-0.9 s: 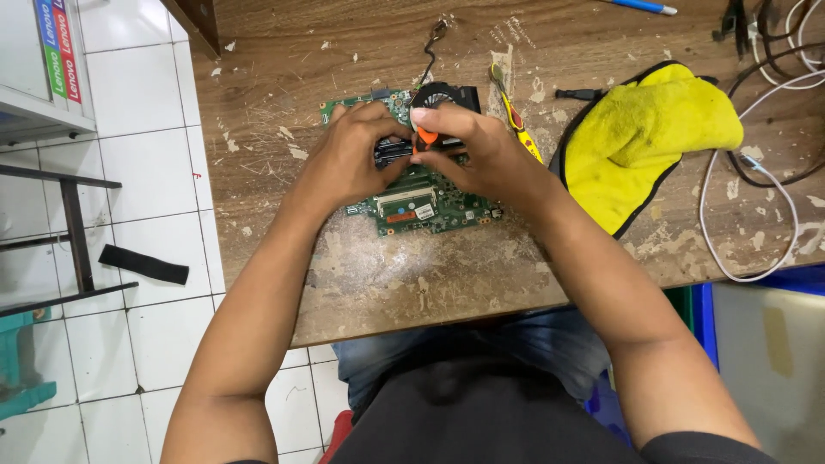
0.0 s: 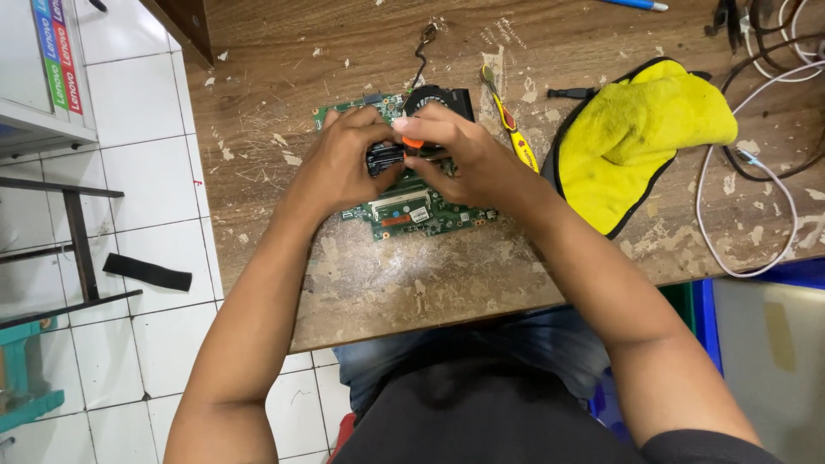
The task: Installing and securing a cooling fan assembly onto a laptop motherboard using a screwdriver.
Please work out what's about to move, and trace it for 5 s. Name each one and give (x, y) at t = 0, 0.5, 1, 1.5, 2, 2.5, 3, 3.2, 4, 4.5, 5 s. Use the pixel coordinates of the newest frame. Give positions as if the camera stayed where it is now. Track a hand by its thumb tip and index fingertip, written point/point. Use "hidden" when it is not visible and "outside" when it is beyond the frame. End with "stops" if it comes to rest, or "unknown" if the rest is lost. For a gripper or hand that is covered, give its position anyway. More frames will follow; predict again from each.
orange and black screwdriver: (412, 143) (413, 144) (412, 146) (412, 146) (417, 143) (416, 140) (417, 137) (417, 137) (417, 137) (409, 146) (474, 80)
left hand: (400, 175)/(397, 153) (407, 176)/(401, 163) (405, 178)/(400, 164) (403, 177)/(400, 163) (404, 175)/(403, 163) (406, 176)/(401, 162) (407, 176)/(403, 163) (406, 178)/(400, 164) (405, 176)/(400, 164) (403, 178)/(395, 160) (415, 176)/(412, 135)
right hand: (407, 164)/(394, 125) (413, 164)/(404, 131) (413, 164)/(401, 132) (407, 167)/(402, 129) (411, 167)/(408, 126) (409, 161)/(401, 118) (413, 157)/(401, 109) (409, 161)/(409, 115) (411, 161)/(403, 114) (404, 162)/(395, 125) (452, 98)/(499, 28)

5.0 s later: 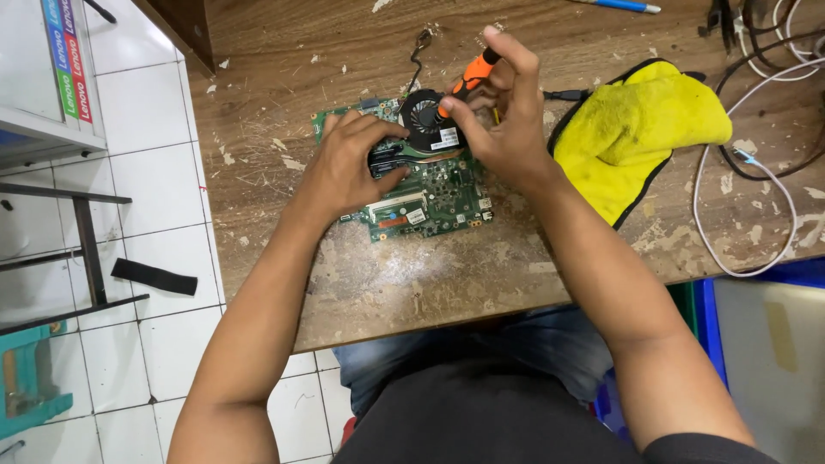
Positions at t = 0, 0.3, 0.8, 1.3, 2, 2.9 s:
green laptop motherboard with black cooling fan: (404, 169) (403, 167) (396, 185) (392, 198) stops
left hand: (411, 178)/(408, 138) (410, 178)/(405, 141) (396, 201)/(396, 166) (409, 195)/(411, 146) (417, 195)/(416, 146) (418, 189)/(417, 148)
right hand: (445, 101)/(487, 33) (447, 92)/(490, 28) (446, 93)/(489, 29) (443, 99)/(476, 30) (452, 85)/(483, 19) (451, 89)/(479, 26)

